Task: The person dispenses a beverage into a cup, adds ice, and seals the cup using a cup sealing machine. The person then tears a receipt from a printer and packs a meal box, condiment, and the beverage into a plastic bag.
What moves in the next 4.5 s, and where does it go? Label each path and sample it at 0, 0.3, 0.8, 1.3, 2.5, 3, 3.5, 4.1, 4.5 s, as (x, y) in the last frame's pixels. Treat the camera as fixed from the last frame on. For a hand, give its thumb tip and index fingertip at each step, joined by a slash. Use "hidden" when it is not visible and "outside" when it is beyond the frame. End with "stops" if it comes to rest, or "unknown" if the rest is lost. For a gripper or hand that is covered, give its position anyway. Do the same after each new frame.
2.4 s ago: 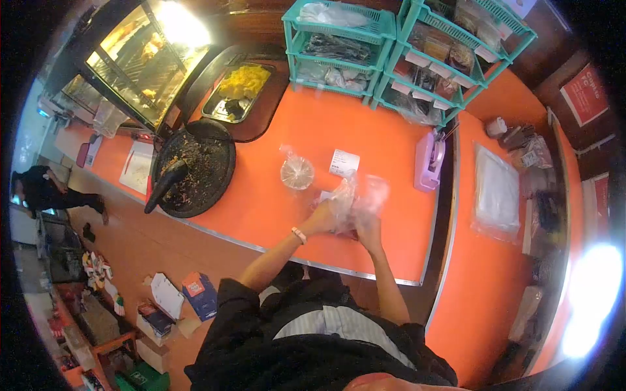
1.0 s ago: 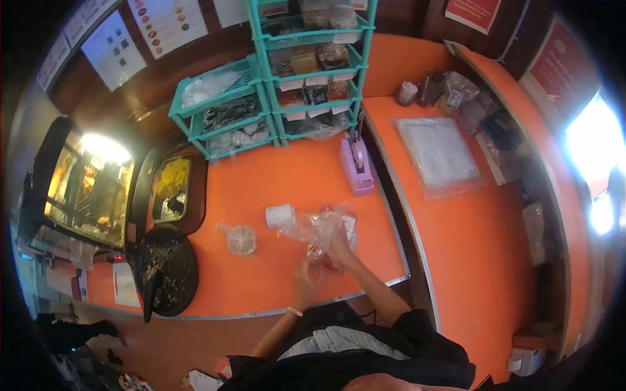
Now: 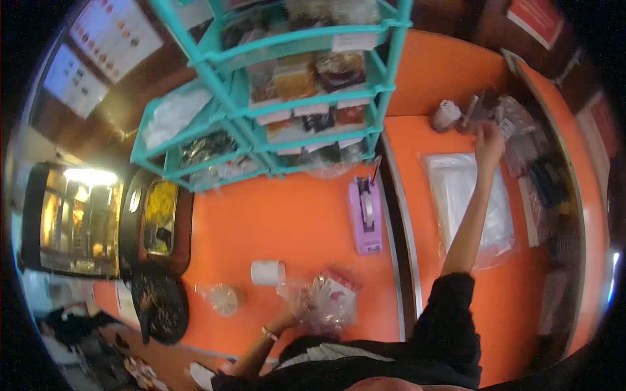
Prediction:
left hand: (312, 314)/(316, 304) (314, 317)/(315, 304) (317, 303)/(311, 300) (320, 313)/(319, 307) (323, 305)/(320, 302) stops
right hand: (472, 126)/(470, 126) (333, 297)/(330, 291) (330, 306)/(331, 300) (329, 302)/(329, 297) (335, 302)/(334, 300) (337, 305)/(336, 297) (330, 304)/(329, 295) (327, 303)/(326, 298) (330, 300)/(328, 293)

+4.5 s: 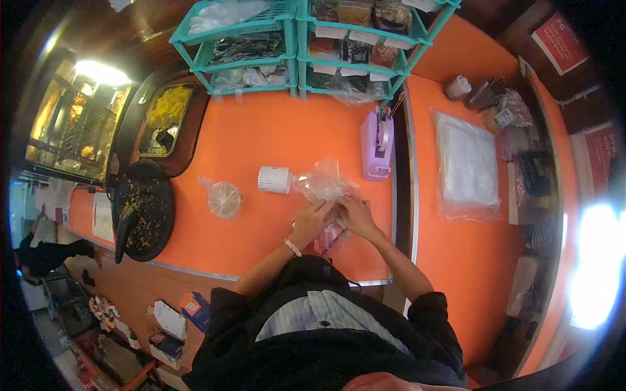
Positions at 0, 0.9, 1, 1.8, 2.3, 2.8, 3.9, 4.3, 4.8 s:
clear plastic bag with red meal box: (328, 207) (326, 210) (326, 210) (326, 210) (327, 213) (330, 211) (330, 211) (330, 211) (325, 220)
white paper receipt: (274, 180) (274, 177) (268, 171) (294, 240) (299, 234) (295, 238) stops
sealed drink cup in clear carrier bag: (224, 199) (224, 199) (224, 199) (224, 199) (224, 199) (224, 198) (231, 199) (254, 193) (275, 191)
left hand: (334, 216)/(331, 204) (270, 163)/(260, 151) (267, 160)/(261, 148) (297, 240)/(300, 224) (272, 234)/(266, 224) (216, 191)/(207, 181) (222, 195)/(224, 191) (244, 184)/(244, 185) (279, 179)/(288, 175)
right hand: (339, 210)/(337, 203) (388, 165)/(388, 167) (386, 174)/(387, 175) (310, 234)/(315, 231) (328, 225)/(348, 206) (221, 200)/(226, 177) (219, 183)/(224, 182) (241, 184)/(245, 166) (314, 189)/(321, 178)

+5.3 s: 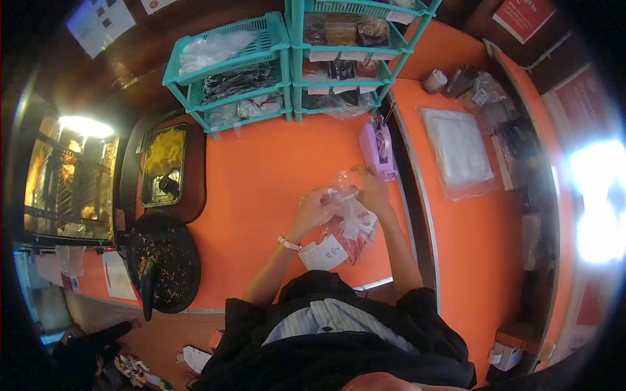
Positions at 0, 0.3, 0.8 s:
right hand: (355, 189)/(354, 168) (351, 192)/(345, 174) (359, 203)/(358, 185)

